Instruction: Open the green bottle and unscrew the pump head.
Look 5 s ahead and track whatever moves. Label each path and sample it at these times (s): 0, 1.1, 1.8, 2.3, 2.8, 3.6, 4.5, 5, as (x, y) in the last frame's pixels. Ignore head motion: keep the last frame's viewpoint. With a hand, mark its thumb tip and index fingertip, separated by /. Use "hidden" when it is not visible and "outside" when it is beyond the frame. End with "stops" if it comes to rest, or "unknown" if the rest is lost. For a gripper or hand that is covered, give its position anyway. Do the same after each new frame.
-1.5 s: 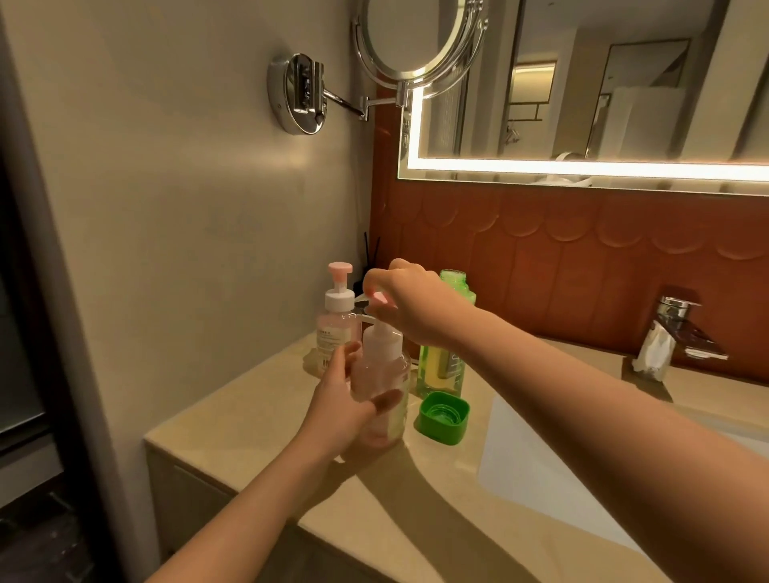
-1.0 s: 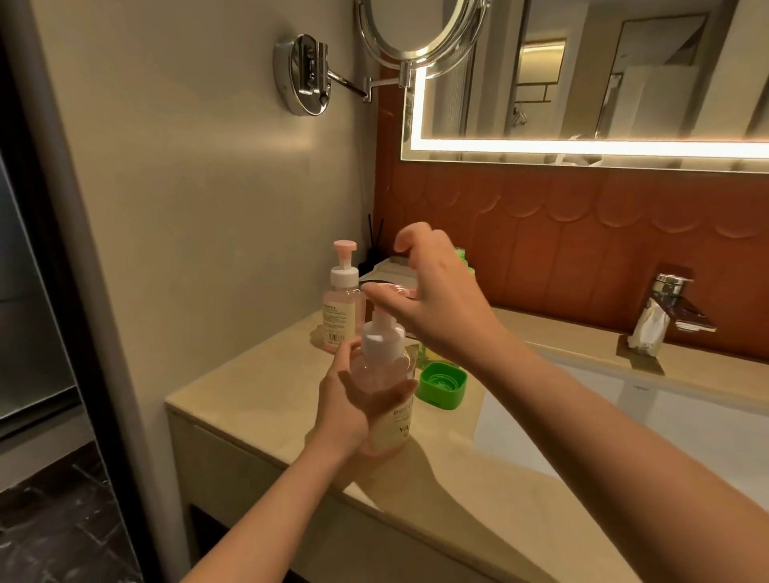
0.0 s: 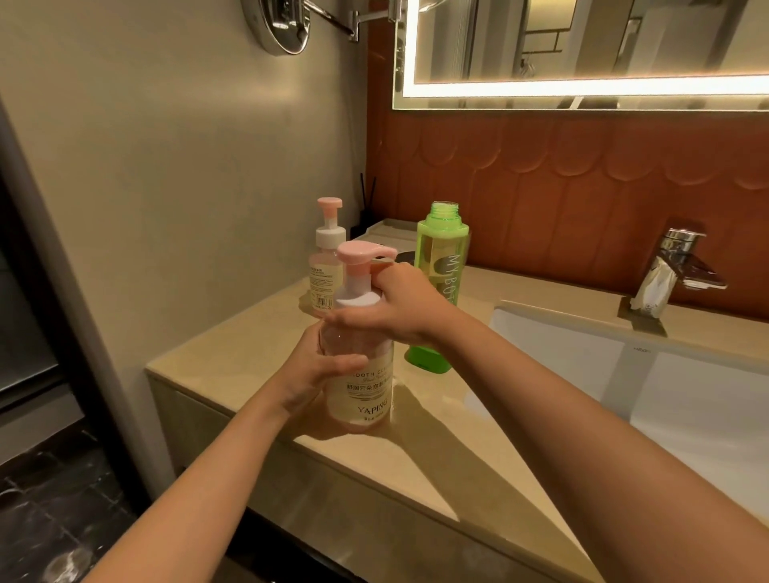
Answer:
pink translucent bottle: (359, 374) (359, 374) (362, 375) (360, 376) (359, 375) (363, 370) (363, 321) (369, 293)
pink and white pump head: (358, 278) (345, 279) (347, 274) (351, 274) (344, 275) (396, 192) (513, 210) (408, 290)
left hand: (377, 374)/(374, 319) (372, 374)/(374, 317) (375, 375)/(374, 323) (376, 376)/(374, 326) (374, 376)/(375, 327) (387, 373)/(378, 317) (383, 312)/(354, 279) (375, 285)/(342, 267)
right hand: (323, 310)/(338, 297) (345, 322)/(338, 273) (327, 311)/(354, 274) (316, 315)/(352, 267) (320, 315)/(354, 269) (387, 244)/(397, 204) (486, 217)/(505, 203) (390, 313)/(407, 306)

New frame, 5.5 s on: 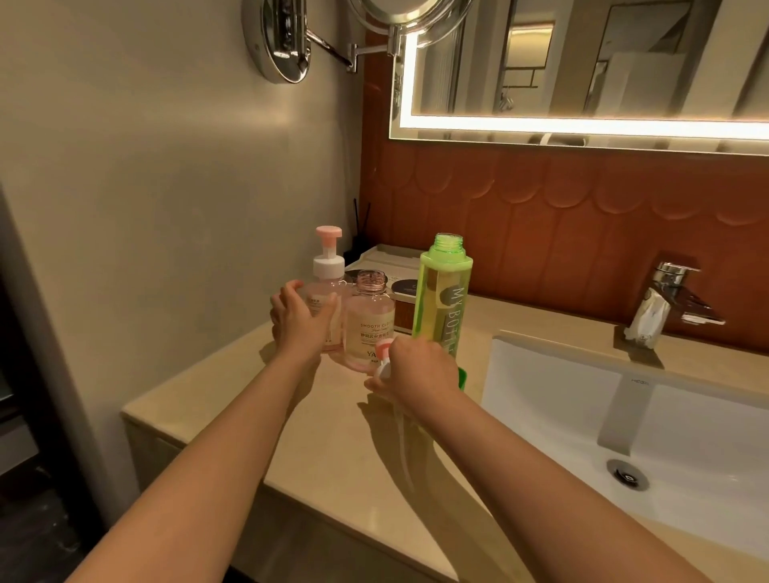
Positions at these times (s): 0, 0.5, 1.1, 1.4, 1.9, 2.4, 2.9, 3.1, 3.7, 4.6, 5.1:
pink and white pump head: (384, 362) (385, 367) (387, 411) stops
pink translucent bottle: (324, 311) (320, 314) (285, 357) (279, 410) (297, 444) (321, 439) (324, 438) (328, 436) (348, 446) (347, 472) (334, 488)
pink and white pump head: (328, 256) (328, 255) (291, 279) (297, 301) (328, 313) (335, 320) (341, 321) (343, 321) (352, 333) (354, 345) (347, 358)
left hand: (332, 293)/(298, 281) (347, 271)/(326, 261) (325, 313)/(317, 289) (324, 343)/(322, 295) (346, 381)/(335, 316) (377, 402)/(348, 348) (364, 418)/(357, 354) (364, 415)/(360, 352) (368, 438)/(368, 369) (382, 448)/(363, 381) (378, 439)/(368, 365)
right hand: (363, 374)/(383, 350) (364, 363)/(394, 357) (351, 335)/(363, 326) (327, 324)/(341, 308) (305, 331)/(326, 315) (287, 345)/(332, 310) (302, 335)/(343, 333) (304, 336)/(342, 336) (312, 355)/(338, 350) (303, 374)/(342, 322) (302, 393)/(343, 322)

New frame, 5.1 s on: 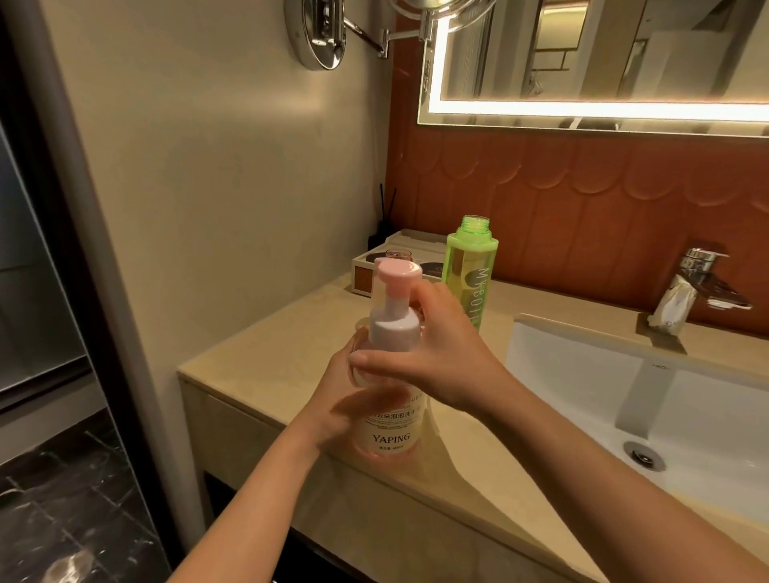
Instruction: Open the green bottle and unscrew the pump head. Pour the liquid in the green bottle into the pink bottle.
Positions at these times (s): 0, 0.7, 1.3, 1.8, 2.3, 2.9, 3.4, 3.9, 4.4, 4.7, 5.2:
pink translucent bottle: (389, 405) (391, 400) (391, 401) (391, 401) (392, 390) (392, 385) (352, 377) (326, 372) (324, 366) (323, 363) (328, 355)
pink and white pump head: (395, 309) (397, 301) (401, 309) (402, 307) (433, 251) (552, 226) (535, 231) (360, 288) (365, 337) hidden hidden
left hand: (409, 396)/(399, 333) (396, 410)/(398, 350) (424, 398)/(402, 332) (423, 402)/(403, 338) (411, 402)/(404, 340) (413, 399)/(404, 332) (372, 391)/(365, 327) (352, 388)/(340, 326) (348, 380)/(328, 315) (346, 364)/(321, 308) (376, 363)/(319, 303)
right hand: (345, 350)/(380, 291) (366, 332)/(376, 283) (378, 351)/(380, 283) (357, 342)/(380, 290) (402, 278)/(415, 244) (520, 234)/(512, 225) (503, 228)/(521, 217) (346, 310)/(358, 303) (350, 336)/(354, 337) (387, 295)/(388, 306) (451, 271)/(498, 240)

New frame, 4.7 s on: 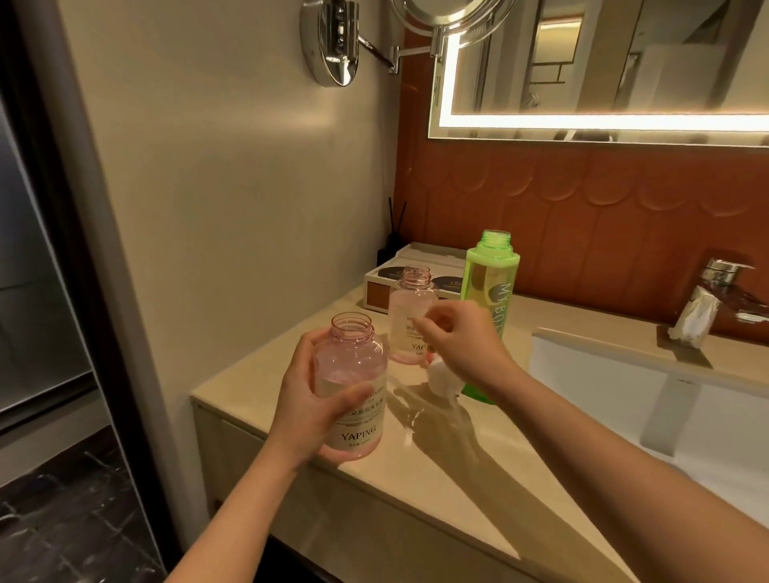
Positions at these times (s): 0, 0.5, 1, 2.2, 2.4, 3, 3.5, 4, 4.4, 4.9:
pink translucent bottle: (351, 389) (355, 381) (360, 374) (407, 383) (487, 406) (580, 447) (588, 441) stops
green translucent bottle: (488, 295) (488, 295) (484, 295) (683, 319) (737, 362) outside outside outside outside outside
left hand: (378, 392)/(345, 330) (407, 389)/(344, 325) (402, 382)/(350, 328) (454, 389)/(402, 319) (538, 419)/(475, 332) (637, 476)/(569, 384) (642, 459)/(576, 376) (649, 465)/(575, 375) (646, 462)/(563, 370) (647, 462)/(573, 372)
right hand: (410, 314)/(411, 325) (473, 287)/(518, 255) (461, 293)/(479, 266) (615, 298)/(624, 271) (633, 350)/(656, 308) (670, 449)/(688, 358) (681, 450)/(673, 350) (691, 447)/(653, 339) (709, 444)/(656, 333) (710, 437)/(661, 335)

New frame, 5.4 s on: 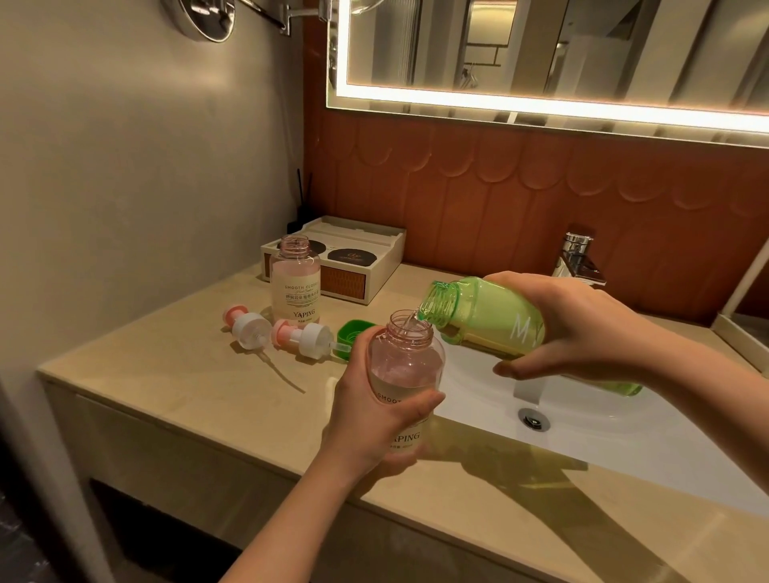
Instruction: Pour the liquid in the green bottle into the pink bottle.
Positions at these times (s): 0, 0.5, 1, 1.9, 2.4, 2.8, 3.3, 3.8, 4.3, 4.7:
green translucent bottle: (527, 334) (529, 332) (530, 328) (534, 323) (537, 321) (540, 319) (542, 315) (540, 311) (538, 314) (527, 325)
right hand: (489, 373)/(465, 289) (489, 373)/(465, 286) (489, 372)/(466, 281) (495, 367)/(469, 273) (496, 364)/(470, 273) (500, 362)/(472, 271) (504, 361)/(474, 266) (501, 356)/(471, 263) (498, 355)/(470, 260) (493, 366)/(462, 283)

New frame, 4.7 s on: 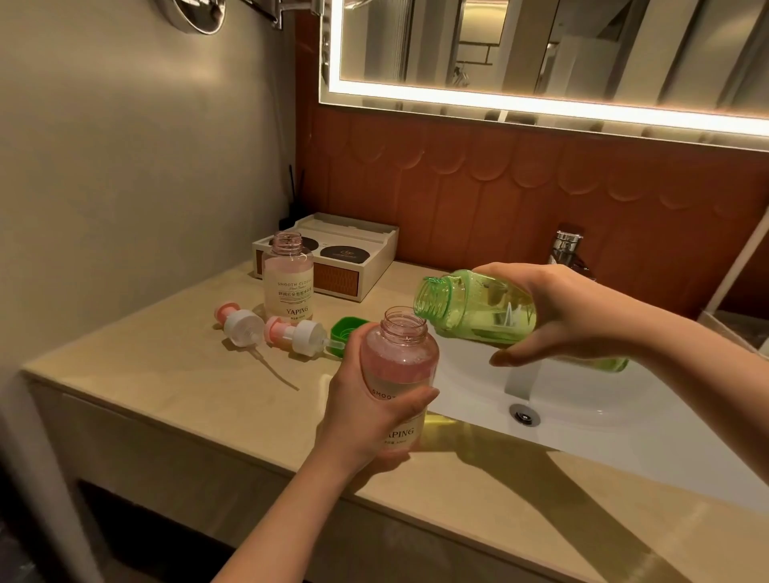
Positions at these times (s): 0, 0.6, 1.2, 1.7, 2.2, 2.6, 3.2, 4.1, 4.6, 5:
pink translucent bottle: (288, 280) (288, 280) (288, 280) (288, 280) (288, 280) (288, 280) (290, 281) (339, 328) (359, 381) (377, 382)
pink translucent bottle: (399, 381) (384, 389) (254, 367) (191, 340) (180, 302) (185, 296) stops
green translucent bottle: (519, 321) (497, 353) (440, 346) (423, 341) (423, 342) (424, 344) (427, 343) (436, 350) (487, 374) (515, 358)
left hand: (437, 393)/(396, 328) (419, 401)/(382, 334) (301, 367)/(246, 309) (233, 324)/(181, 286) (209, 289)/(158, 259) (225, 292)/(139, 252) (318, 266)/(250, 237) (373, 312)/(347, 275) (396, 385)/(362, 334) (424, 384)/(375, 330)
right hand: (486, 361)/(455, 280) (454, 370)/(469, 303) (409, 340)/(440, 294) (388, 335)/(425, 288) (379, 331)/(427, 286) (384, 340)/(428, 293) (385, 343)/(427, 294) (392, 350)/(433, 303) (446, 375)/(484, 322) (461, 369)/(491, 290)

